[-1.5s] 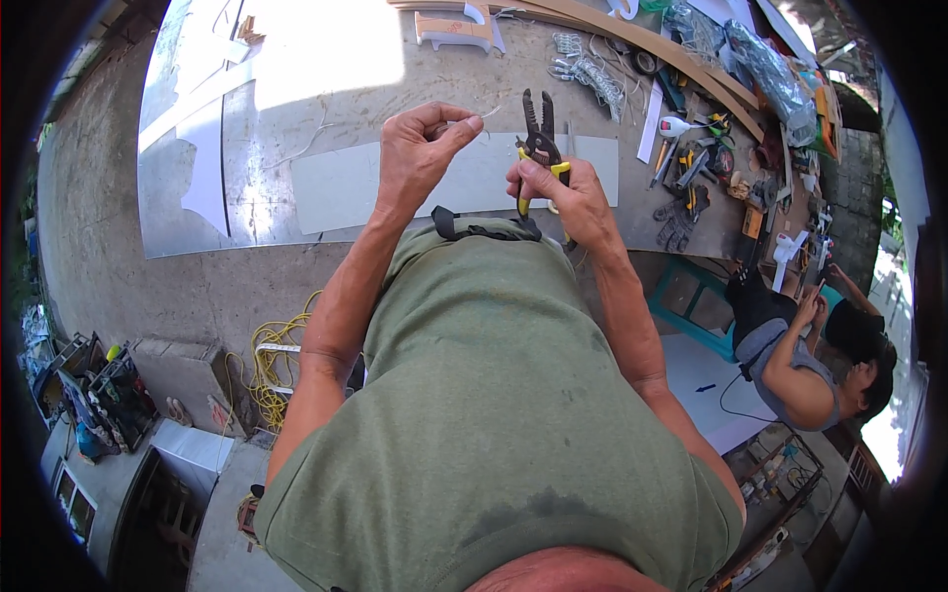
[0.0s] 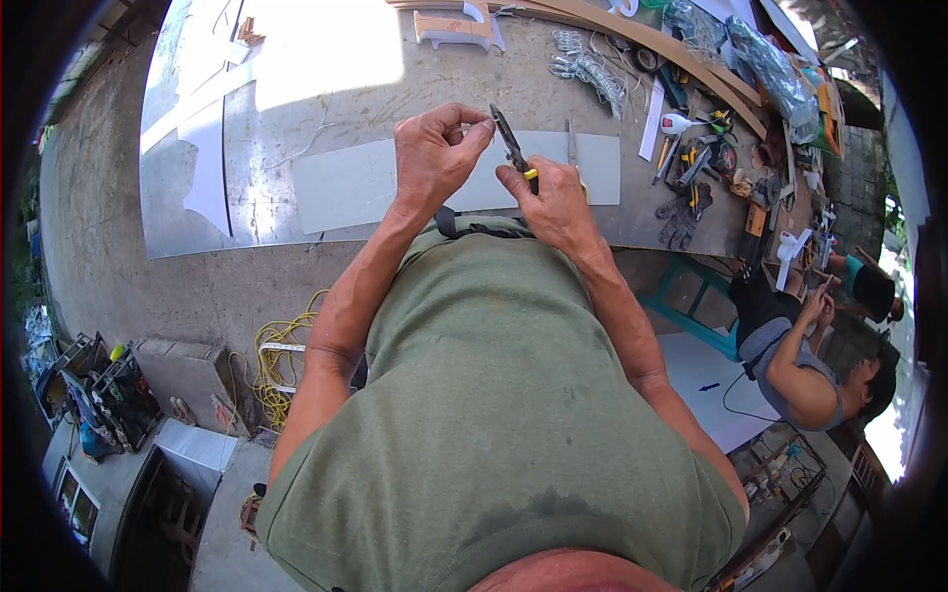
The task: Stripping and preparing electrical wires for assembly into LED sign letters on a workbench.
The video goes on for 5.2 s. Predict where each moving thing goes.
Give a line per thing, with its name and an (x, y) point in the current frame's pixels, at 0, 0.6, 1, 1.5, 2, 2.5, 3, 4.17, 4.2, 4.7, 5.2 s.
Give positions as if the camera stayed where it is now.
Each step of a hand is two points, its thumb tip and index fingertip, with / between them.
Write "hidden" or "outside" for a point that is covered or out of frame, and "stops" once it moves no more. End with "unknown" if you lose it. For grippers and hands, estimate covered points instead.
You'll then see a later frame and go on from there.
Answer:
yellow-handled wire stripper: (518, 158) (521, 156) (591, 130) (520, 121) (546, 152) (642, 151) (631, 110) (528, 163) (526, 163) (514, 159) (514, 159)
short thin white wire: (483, 124) (493, 141) (460, 132) (484, 150) hidden hidden hidden hidden hidden hidden hidden
short two-strand white wire: hidden hidden hidden hidden hidden hidden hidden (462, 108) (459, 109) (507, 118) (515, 132)
left hand: (486, 125)/(481, 124) (496, 125)/(503, 129) (448, 116)/(464, 125) (473, 141)/(490, 145) (308, 119)/(297, 105) (637, 582)/(657, 412) (636, 208)/(582, 175) (472, 58)/(500, 82) (472, 61)/(499, 88) (509, 121)/(508, 149) (519, 142)/(516, 163)
right hand: (498, 171)/(525, 188) (507, 176)/(526, 196) (578, 134)/(560, 153) (495, 151)/(494, 159) (533, 159)/(529, 173) (622, 156)/(630, 157) (616, 123)/(628, 122) (505, 180)/(515, 179) (505, 178)/(520, 178) (524, 121)/(522, 111) (533, 130)/(521, 127)

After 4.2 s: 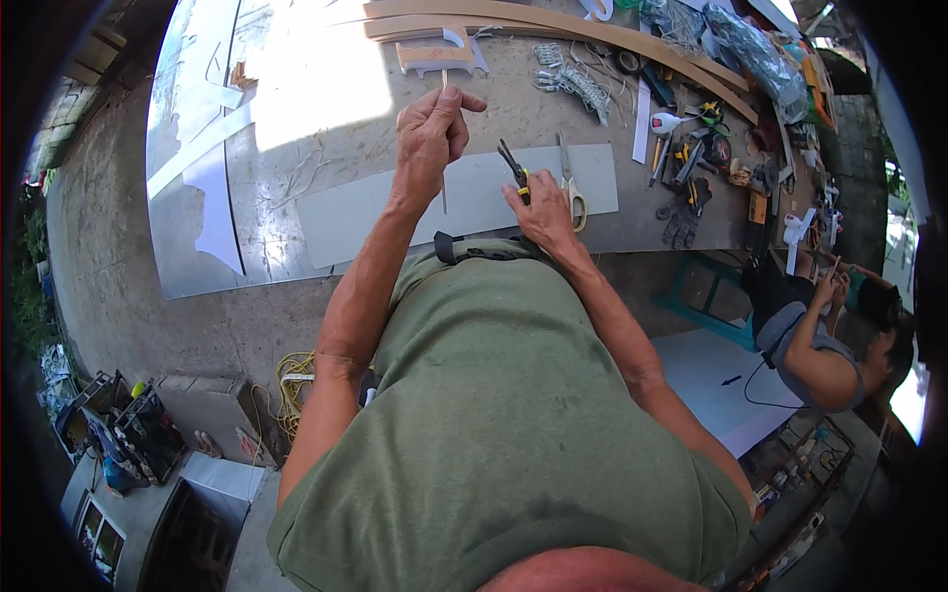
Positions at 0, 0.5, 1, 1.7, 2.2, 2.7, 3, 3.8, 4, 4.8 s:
yellow-handled wire stripper: (518, 176) (498, 182) stops
short two-strand white wire: (446, 133) (492, 138) (501, 151) (499, 151) (499, 148) (489, 147) (480, 144) (486, 154) (479, 148) (451, 114)
left hand: (452, 86)/(481, 109) (493, 141)/(497, 167) (505, 161)/(506, 180) (506, 164)/(502, 179) (500, 157)/(490, 142) (487, 156)/(480, 148) (482, 153)/(472, 142) (491, 151)/(480, 145) (471, 144)/(461, 140) (416, 111)/(413, 107)
right hand: (501, 193)/(516, 190) (507, 140)/(505, 129) (517, 147)/(506, 145) (510, 148)/(506, 143) (508, 150)/(508, 143) (497, 152)/(496, 142) (489, 144)/(489, 136) (498, 137)/(494, 142) (505, 129)/(497, 134) (469, 160)/(463, 132)

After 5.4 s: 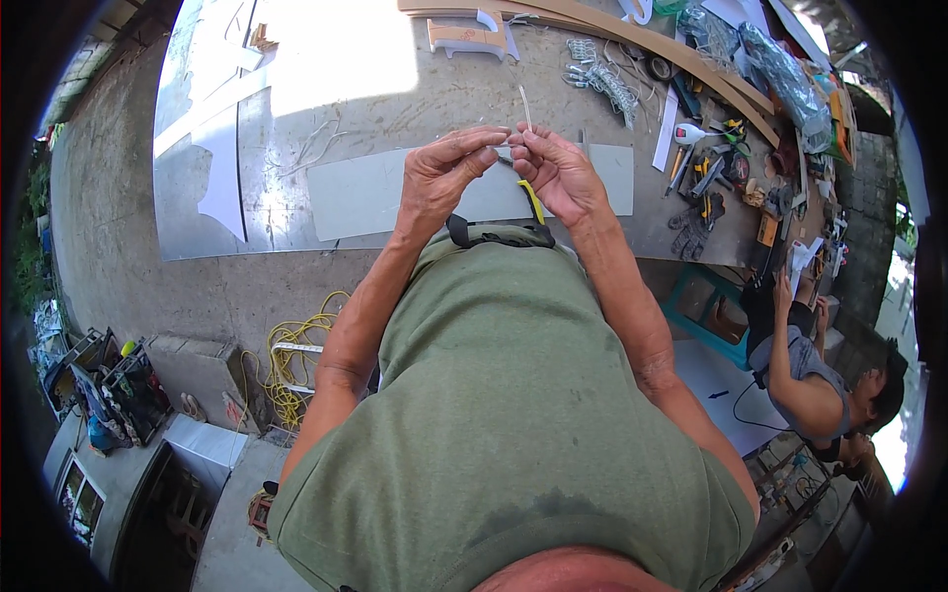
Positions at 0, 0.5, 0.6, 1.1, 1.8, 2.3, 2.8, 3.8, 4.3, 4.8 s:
short two-strand white wire: (529, 124) (492, 146) (498, 146) (507, 137) (501, 148) (490, 146) (511, 154) (502, 144) (528, 146) (480, 134)
left hand: (495, 157)/(502, 135) (492, 139)/(499, 136) (496, 143)/(503, 140) (507, 148)/(504, 134) (502, 152)/(494, 138) (494, 149)/(484, 143) (506, 159)/(500, 152) (470, 128)/(470, 124) (520, 146)/(526, 150) (477, 132)/(485, 134)
right hand: (532, 133)/(522, 127) (524, 131)/(520, 119) (516, 134)/(511, 125) (518, 134)/(514, 130) (510, 144)/(510, 139) (496, 148)/(497, 143) (511, 150)/(508, 153) (536, 140)/(529, 144) (550, 134)/(547, 138) (575, 208)/(593, 206)

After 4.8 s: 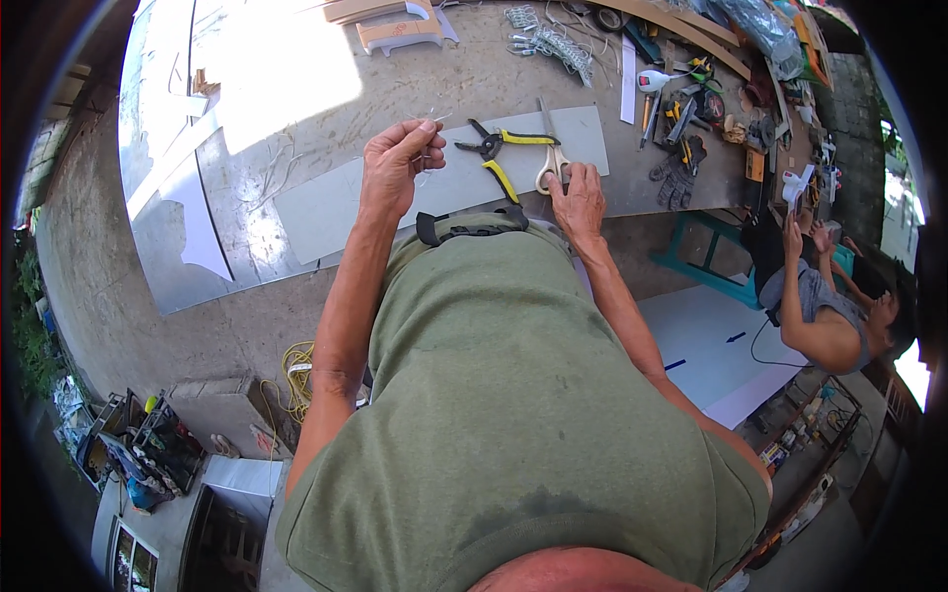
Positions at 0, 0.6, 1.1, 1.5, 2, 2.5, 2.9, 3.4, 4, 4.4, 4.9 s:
yellow-handled wire stripper: (492, 147) (492, 150) (508, 132) (478, 154) (440, 166) (437, 168) (447, 166) (445, 170) (449, 159) (437, 162) (473, 95)
short two-strand white wire: (431, 126) (431, 132) (419, 121) (440, 114) (440, 108) (433, 113) (436, 118) (436, 120) (435, 121) (431, 144) (445, 151)
left hand: (427, 125)/(436, 125) (427, 128)/(434, 127) (413, 123)/(421, 121) (432, 118)/(439, 112) (438, 115)/(438, 105) (435, 118)/(433, 106) (443, 121)/(439, 110) (442, 121)/(439, 112) (442, 117)/(438, 112) (436, 122)/(442, 122) (443, 136)/(454, 149)
right hand: (550, 179)/(567, 173) (506, 181)/(519, 149) (548, 138)/(534, 156) (523, 161)/(500, 171) (501, 168)/(478, 176) (495, 168)/(475, 177) (488, 174)/(483, 172) (483, 177)/(493, 173) (485, 177)/(499, 166) (489, 171)/(495, 181) (504, 122)/(496, 118)

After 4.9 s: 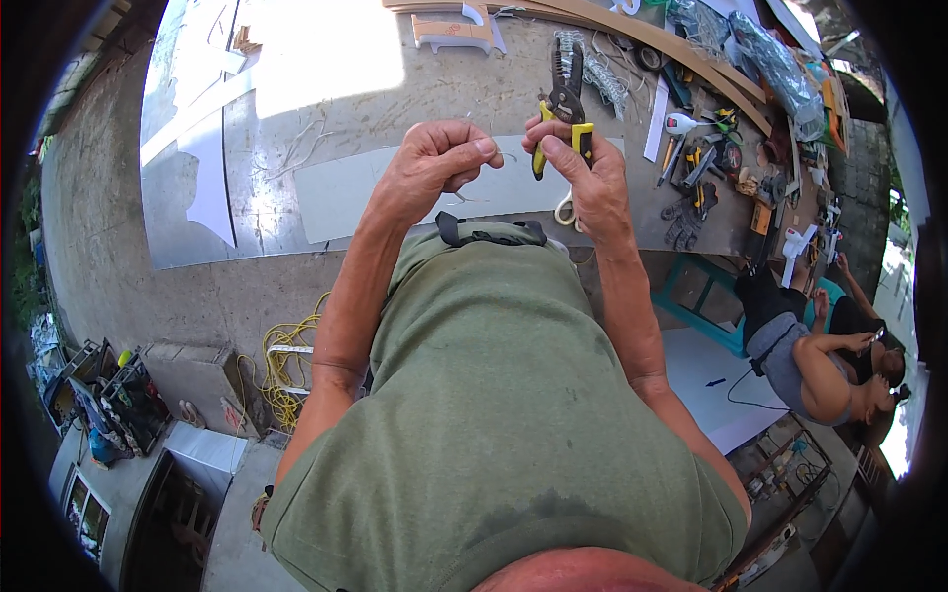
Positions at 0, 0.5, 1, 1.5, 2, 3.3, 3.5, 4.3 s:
yellow-handled wire stripper: (564, 110) (528, 129) (532, 122) (538, 136) (534, 188) (525, 187) stops
short two-strand white wire: (486, 155) (494, 155) (508, 177) (506, 176) (484, 165) (480, 158) stops
left hand: (488, 140)/(494, 155) (500, 152)/(495, 172) (511, 180)/(504, 185) (507, 179)/(501, 177) (489, 160)/(481, 166) (494, 154)/(486, 161) stops
right hand: (548, 139)/(539, 134) (510, 166)/(518, 155) (515, 158)/(521, 149) (522, 168)/(527, 156) (529, 215)/(529, 211) (517, 212)/(539, 214) (519, 207)/(541, 211) (516, 211)/(534, 205)

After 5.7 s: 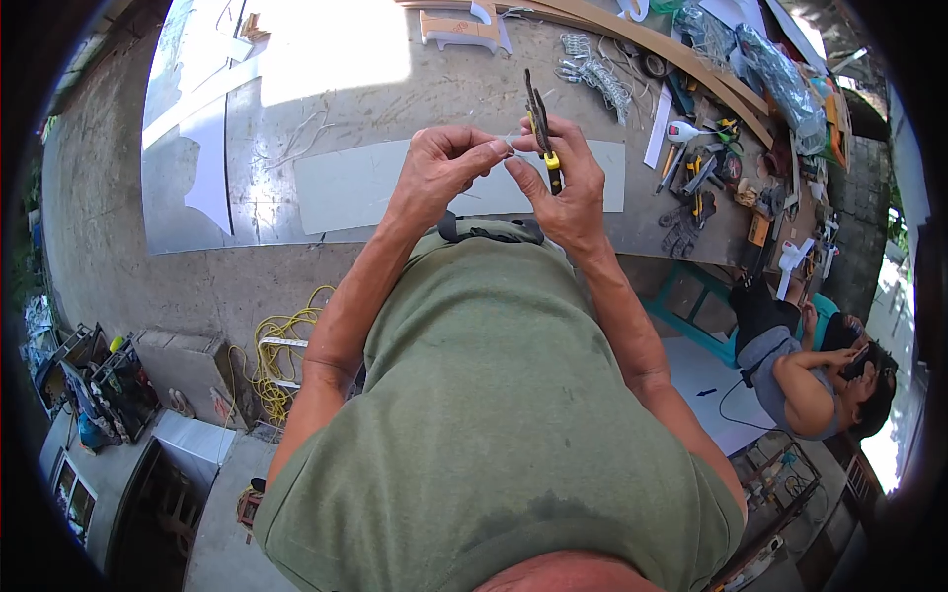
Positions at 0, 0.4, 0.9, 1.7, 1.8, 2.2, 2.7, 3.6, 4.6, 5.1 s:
yellow-handled wire stripper: (542, 138) (523, 147) (525, 146) (558, 135) (544, 139) (531, 140) (546, 129) (557, 118) (573, 134) (527, 157)
short two-strand white wire: (502, 149) (499, 140) (496, 138) (451, 155) (449, 155) (450, 153) (468, 149) (515, 148) (480, 134) (490, 117)
left hand: (498, 144)/(501, 153) (502, 139)/(502, 153) (496, 134)/(498, 150) (437, 105)/(451, 107) (434, 101)/(449, 103) (431, 98)/(445, 100) (447, 107)/(451, 106) (520, 155)/(515, 147) (485, 134)/(481, 129) (487, 114)/(485, 112)
right hand: (507, 166)/(521, 142) (509, 166)/(520, 153) (510, 164)/(520, 153) (545, 153)/(534, 152) (531, 161)/(519, 157) (506, 170)/(508, 158) (525, 150)/(523, 155) (525, 140)/(527, 142) (558, 155)/(546, 151) (521, 178)/(521, 191)

